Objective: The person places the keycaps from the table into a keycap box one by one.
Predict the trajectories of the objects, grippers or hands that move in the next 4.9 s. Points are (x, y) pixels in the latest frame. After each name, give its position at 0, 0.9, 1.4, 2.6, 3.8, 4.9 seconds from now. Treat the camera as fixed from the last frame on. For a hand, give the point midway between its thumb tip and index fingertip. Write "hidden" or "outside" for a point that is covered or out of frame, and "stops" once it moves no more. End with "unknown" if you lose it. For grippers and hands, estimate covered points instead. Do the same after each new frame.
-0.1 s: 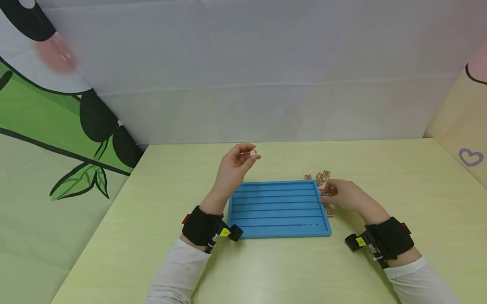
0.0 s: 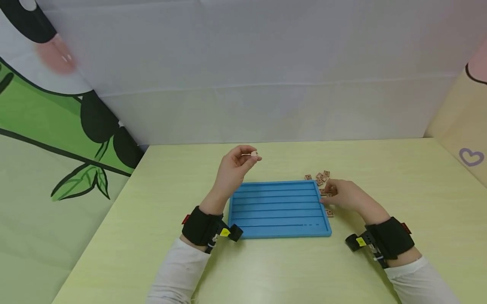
small tan keycap: (254, 154) (235, 174) (240, 181) (241, 187) (236, 188) (237, 188)
left hand: (250, 155) (231, 173) (236, 182) (237, 188) (232, 188) (234, 181)

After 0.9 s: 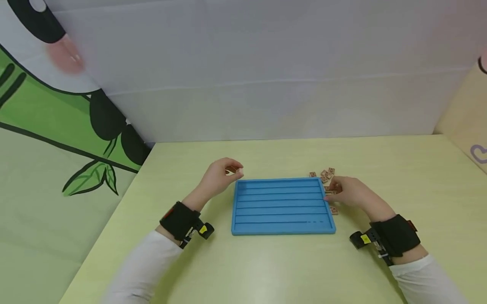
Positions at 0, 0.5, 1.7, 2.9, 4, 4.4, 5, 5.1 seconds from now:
small tan keycap: (240, 171) (245, 179) (245, 184) (241, 185) stops
left hand: (236, 170) (241, 179) (242, 185) (236, 185) (238, 178) (248, 170) (283, 157) (286, 157)

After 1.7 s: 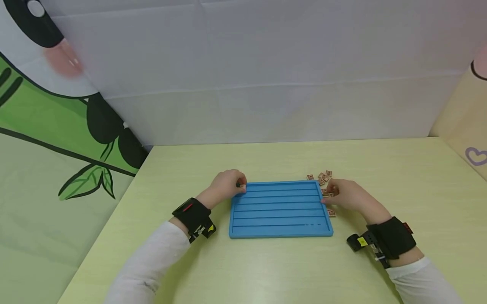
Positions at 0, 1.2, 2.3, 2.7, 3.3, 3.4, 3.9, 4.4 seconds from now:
left hand: (239, 187) (234, 187) (236, 181) (245, 173) (280, 160) (282, 160) (292, 164) (302, 170)

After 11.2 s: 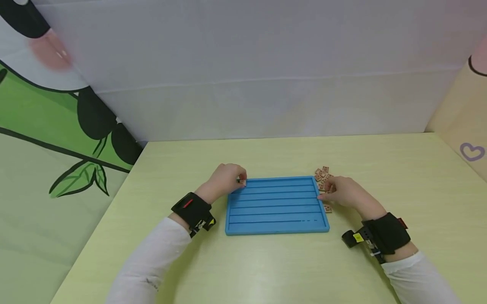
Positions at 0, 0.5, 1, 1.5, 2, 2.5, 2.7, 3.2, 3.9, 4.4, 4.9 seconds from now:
left hand: (238, 184) (236, 183) (236, 183) (236, 182) (231, 176) (240, 181) (239, 182) (239, 180) (263, 169) (296, 165) (308, 172)

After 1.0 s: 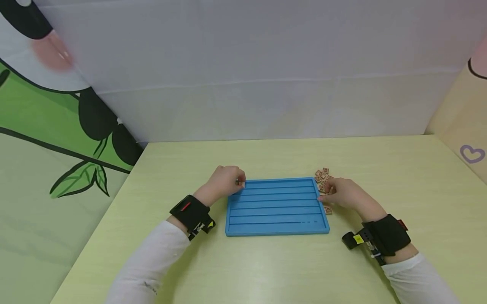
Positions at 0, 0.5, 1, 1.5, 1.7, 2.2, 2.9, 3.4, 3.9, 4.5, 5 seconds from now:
left hand: (236, 184) (236, 183) (231, 177) (240, 182) (239, 183) (239, 181) (263, 170) (296, 167) (308, 173) (312, 173) (303, 172)

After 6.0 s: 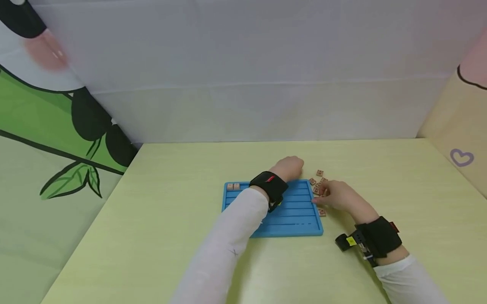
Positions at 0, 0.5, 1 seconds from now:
small tan keycap: (300, 169) (300, 169) (275, 156)
left hand: (293, 170) (293, 168) (271, 158)

